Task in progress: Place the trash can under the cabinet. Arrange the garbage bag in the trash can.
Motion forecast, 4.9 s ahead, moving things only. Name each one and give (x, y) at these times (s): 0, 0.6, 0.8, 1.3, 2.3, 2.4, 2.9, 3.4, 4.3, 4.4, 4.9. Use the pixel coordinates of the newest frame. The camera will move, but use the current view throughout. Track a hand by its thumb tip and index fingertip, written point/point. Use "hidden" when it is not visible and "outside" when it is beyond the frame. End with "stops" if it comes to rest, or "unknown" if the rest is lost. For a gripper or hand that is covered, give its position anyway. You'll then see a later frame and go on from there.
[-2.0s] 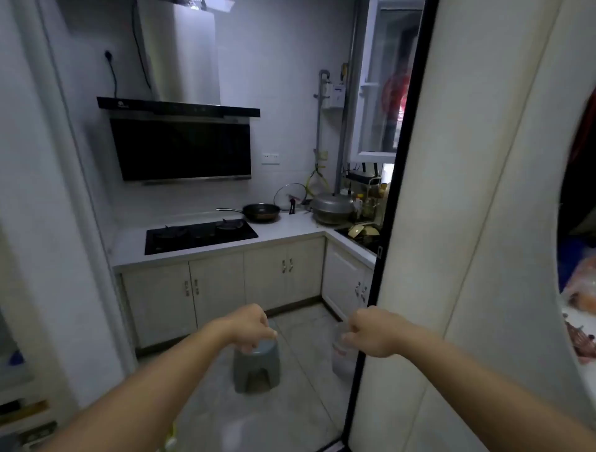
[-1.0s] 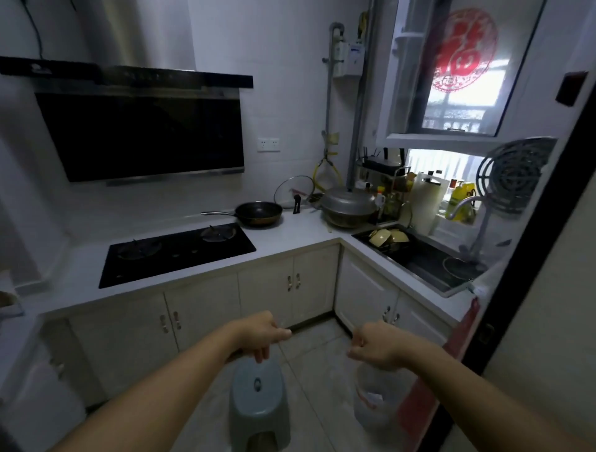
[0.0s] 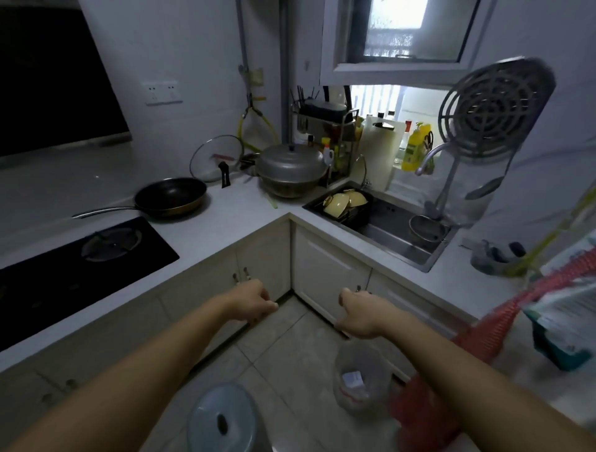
clear plastic garbage bag: (361, 371) (361, 371) (361, 371) (361, 371) (361, 371) (361, 371) (358, 372) (357, 373) (350, 377) stops
left hand: (276, 303)/(265, 312) (329, 252)/(321, 258) (351, 244)/(345, 247) (374, 232)/(365, 233) (359, 302)/(353, 302) (356, 311)/(351, 312) (352, 342)/(348, 340) (341, 341)/(340, 343) (330, 349)/(328, 357) (329, 349)/(328, 356) (326, 350)/(324, 349)
right hand: (336, 320)/(342, 295) (359, 273)/(371, 279) (372, 265)/(381, 271) (390, 249)/(392, 253) (378, 326)/(375, 331) (379, 335)/(383, 343) (370, 382)/(378, 387) (364, 390)/(371, 397) (358, 391)/(359, 396) stops

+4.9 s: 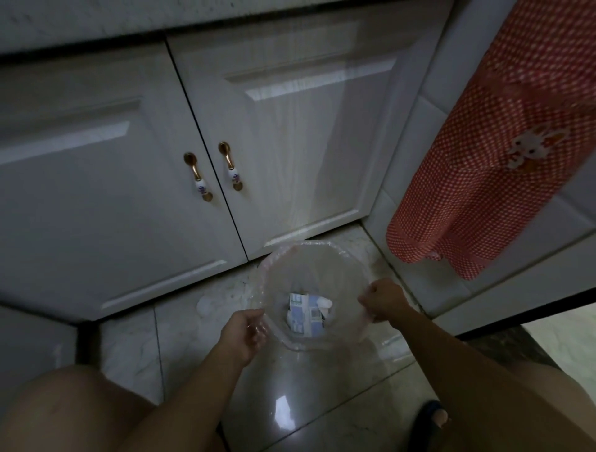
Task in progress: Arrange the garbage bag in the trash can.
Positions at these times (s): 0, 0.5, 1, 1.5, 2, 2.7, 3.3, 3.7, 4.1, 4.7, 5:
translucent plastic trash can: (314, 296) (315, 301) (315, 311) (316, 325) (316, 326) (318, 328) stops
clear plastic garbage bag: (314, 294) (315, 299) (315, 309) (315, 323) stops
left hand: (265, 318)/(261, 321) (258, 303)/(261, 302) (265, 291)/(271, 294) (250, 313)/(257, 307) (258, 289)/(257, 293) (299, 267)/(299, 271) (311, 272)/(306, 273) (318, 262)/(317, 269) (320, 278)/(339, 273) (269, 313)/(268, 301) (269, 309)/(267, 315)
right hand: (358, 299)/(364, 304) (360, 308)/(366, 310) (363, 312)/(369, 312) (365, 314)/(370, 308) (368, 315)/(371, 308) (363, 312)/(368, 303) (361, 310)/(367, 301) (363, 308)/(368, 297) (360, 309)/(365, 299) (369, 313)/(359, 329) (377, 332)/(380, 335)

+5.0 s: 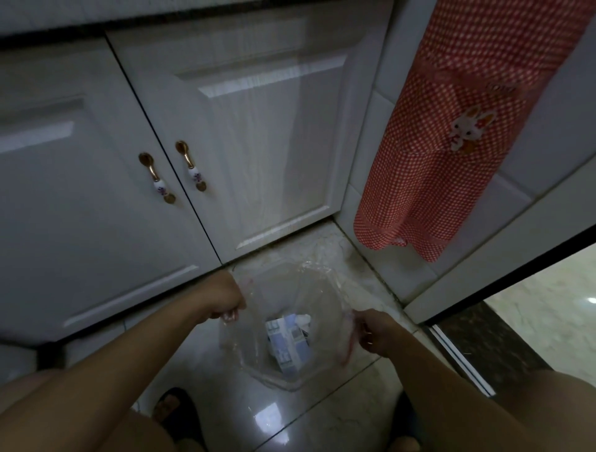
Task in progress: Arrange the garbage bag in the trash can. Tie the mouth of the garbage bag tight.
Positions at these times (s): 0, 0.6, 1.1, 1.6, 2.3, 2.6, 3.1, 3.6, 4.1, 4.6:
clear plastic garbage bag: (288, 321) (294, 321) (293, 323) (294, 329) (293, 331) (287, 333) (284, 337) (285, 339) (284, 332) (288, 325)
left hand: (240, 307)/(238, 313) (247, 311)/(244, 299) (258, 311)/(252, 315) (261, 327)/(251, 315) (259, 313)/(258, 316) (256, 307)/(260, 311) (259, 342)/(238, 343) (264, 390)/(272, 403) (275, 355)/(249, 377) (269, 323)/(267, 303)
right hand: (350, 320)/(353, 323) (360, 309)/(359, 300) (358, 337)/(361, 338) (351, 366)/(351, 360) (336, 311)/(342, 317) (330, 300)/(332, 307) (314, 331)/(313, 335) (316, 325)/(312, 329) (317, 292)/(312, 301) (321, 278)/(301, 288)

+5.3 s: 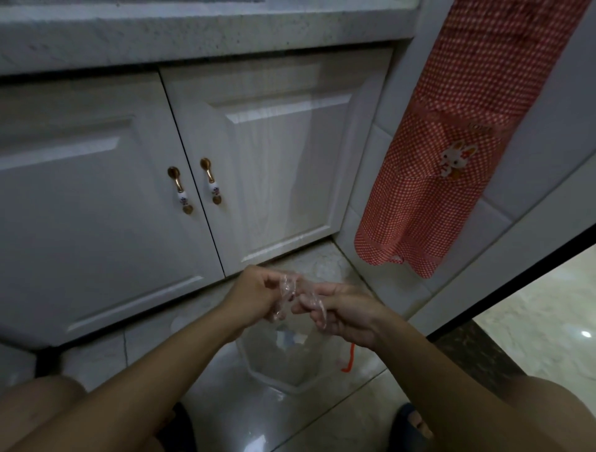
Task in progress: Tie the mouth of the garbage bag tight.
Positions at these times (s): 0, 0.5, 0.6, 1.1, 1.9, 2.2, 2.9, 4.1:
clear plastic garbage bag: (292, 323) (298, 331) (298, 331) (298, 331) (294, 332) (293, 343) (293, 329) (288, 333)
left hand: (291, 289)/(303, 280) (312, 313)/(322, 273) (311, 313)/(320, 273) (304, 309)/(302, 304) (224, 313)/(231, 311) (255, 310)/(257, 338) (214, 307)/(215, 305) (199, 308)/(202, 299)
right hand: (299, 304)/(292, 300) (282, 291)/(289, 312) (282, 294)/(285, 311) (309, 306)/(314, 309) (358, 292)/(364, 295) (338, 296)/(339, 307) (369, 297)/(373, 296) (375, 309)/(381, 306)

